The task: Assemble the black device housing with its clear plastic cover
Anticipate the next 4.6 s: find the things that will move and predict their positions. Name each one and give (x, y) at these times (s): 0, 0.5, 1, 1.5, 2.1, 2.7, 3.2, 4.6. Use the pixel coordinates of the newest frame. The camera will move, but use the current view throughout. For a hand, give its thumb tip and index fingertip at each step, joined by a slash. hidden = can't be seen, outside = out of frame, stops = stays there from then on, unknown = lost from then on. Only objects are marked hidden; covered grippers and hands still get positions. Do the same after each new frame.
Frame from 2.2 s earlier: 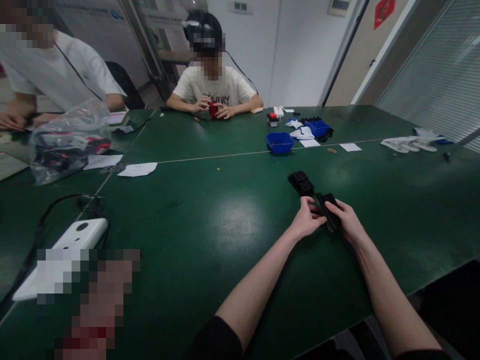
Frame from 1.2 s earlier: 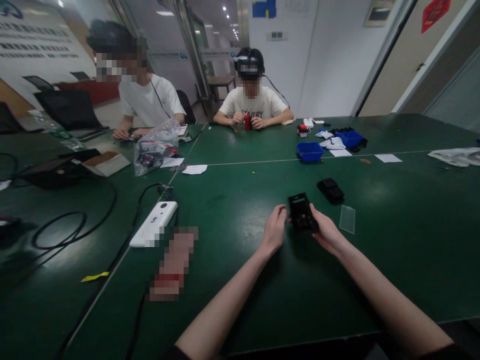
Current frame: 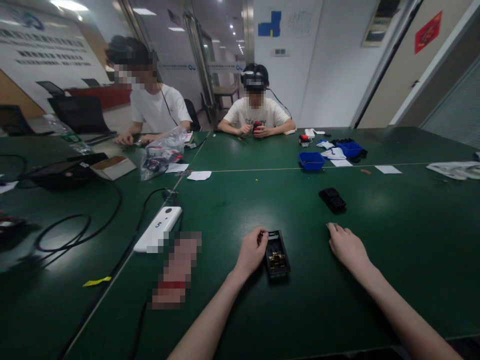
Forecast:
black device housing: (277, 255) (278, 257) (276, 255) (277, 255) (277, 254) (304, 227) (357, 224) (364, 229)
clear plastic cover: (331, 227) (283, 248) (277, 247) (277, 247) (278, 248) hidden hidden hidden
black device housing: (332, 200) (332, 200) (332, 200) (332, 200) (332, 200) (332, 200) (332, 200) (292, 222)
left hand: (269, 235)/(270, 237) (269, 234)/(271, 235) (269, 234)/(272, 235) (269, 233)/(273, 234) (270, 235)/(269, 233) (267, 230)/(266, 225) (268, 231)/(268, 229) (268, 231)/(269, 228)
right hand: (331, 238)/(325, 224) (281, 236)/(282, 224) (273, 242)/(272, 231) (275, 241)/(268, 231) (277, 239)/(274, 229) (304, 236)/(298, 215) (359, 236)/(348, 218) (296, 216)/(292, 213)

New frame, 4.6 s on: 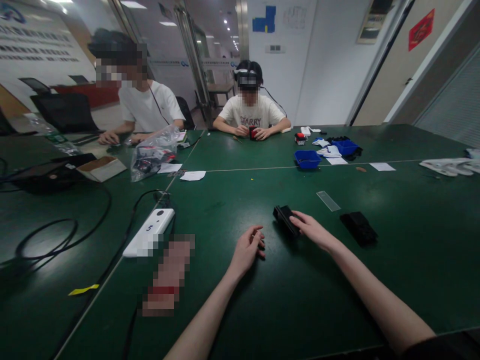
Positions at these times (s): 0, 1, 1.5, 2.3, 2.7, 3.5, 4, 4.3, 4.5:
black device housing: (287, 222) (268, 255) (269, 255) (269, 257) (269, 259) (270, 258) (270, 257) stops
clear plastic cover: (328, 201) (324, 199) (292, 216) (287, 236) (274, 244) (268, 251) stops
right hand: (290, 216)/(286, 213) (308, 205)/(317, 194) (291, 225)/(289, 219) (289, 227)/(280, 221) (275, 234)/(273, 221) (269, 243)/(264, 231) (271, 243)/(264, 234) (271, 242)/(267, 228) (270, 240)/(265, 233)

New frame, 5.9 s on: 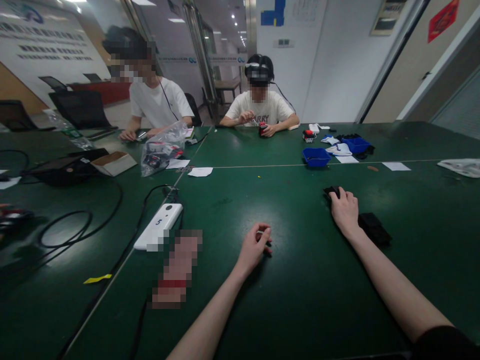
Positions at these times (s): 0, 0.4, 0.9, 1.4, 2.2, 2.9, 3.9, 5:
black device housing: (373, 229) (373, 229) (368, 223) (373, 215) (282, 249) (281, 252) stops
clear plastic cover: hidden hidden hidden (365, 227) (365, 227) (355, 214) (298, 236) (281, 247)
right hand: (335, 202)/(330, 195) (329, 201)/(326, 194) (359, 220)/(373, 208) (364, 213)/(379, 205) (286, 234)/(276, 232) (344, 208)/(344, 207) (299, 233)/(292, 222) (280, 244)/(279, 227)

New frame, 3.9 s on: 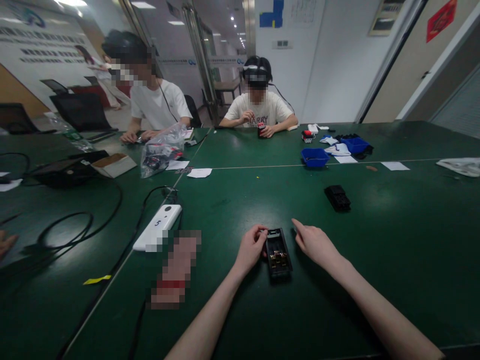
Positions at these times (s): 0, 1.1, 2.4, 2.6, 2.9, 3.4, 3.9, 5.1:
black device housing: (277, 253) (278, 254) (278, 252) (277, 251) (276, 248) (312, 221) (366, 222) (374, 229)
clear plastic cover: (296, 236) (279, 247) (278, 249) (277, 248) (277, 246) hidden hidden hidden
right hand: (297, 233)/(291, 222) (278, 245)/(277, 227) (280, 241)/(277, 227) (279, 240)/(275, 231) (278, 242)/(276, 225) (309, 230)/(304, 209) (363, 232)/(355, 216) (336, 197)/(346, 186)

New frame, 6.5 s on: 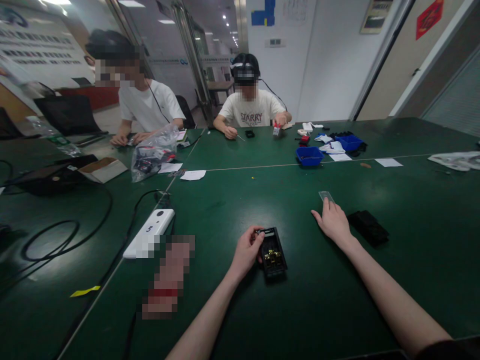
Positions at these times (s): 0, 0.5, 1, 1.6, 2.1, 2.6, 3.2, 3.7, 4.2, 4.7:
clear plastic cover: (326, 199) (285, 219) (288, 227) (273, 247) stops
right hand: (312, 210)/(324, 200) (289, 229)/(286, 222) (289, 228)/(286, 210) (274, 248)/(271, 224) (275, 254)/(269, 229) (276, 254)/(269, 230) (277, 252)/(269, 229) (277, 252)/(270, 229) (278, 253)/(271, 231) (274, 248)/(271, 229)

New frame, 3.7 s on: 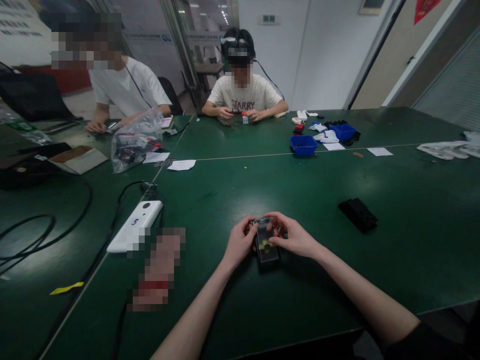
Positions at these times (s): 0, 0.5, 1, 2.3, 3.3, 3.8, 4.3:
black device housing: (358, 214) (358, 214) (358, 214) (358, 214) (290, 227) (267, 250) (267, 248)
clear plastic cover: hidden hidden hidden hidden (357, 217) (357, 217) (339, 213)
black device housing: (267, 245) (267, 245) (267, 242) (326, 186) stops
right hand: (270, 242)/(263, 219) (271, 243)/(264, 221) (267, 238)/(264, 219) (327, 195)/(330, 184) (295, 209)/(286, 209) (283, 226)/(280, 216) (339, 217)/(339, 209)

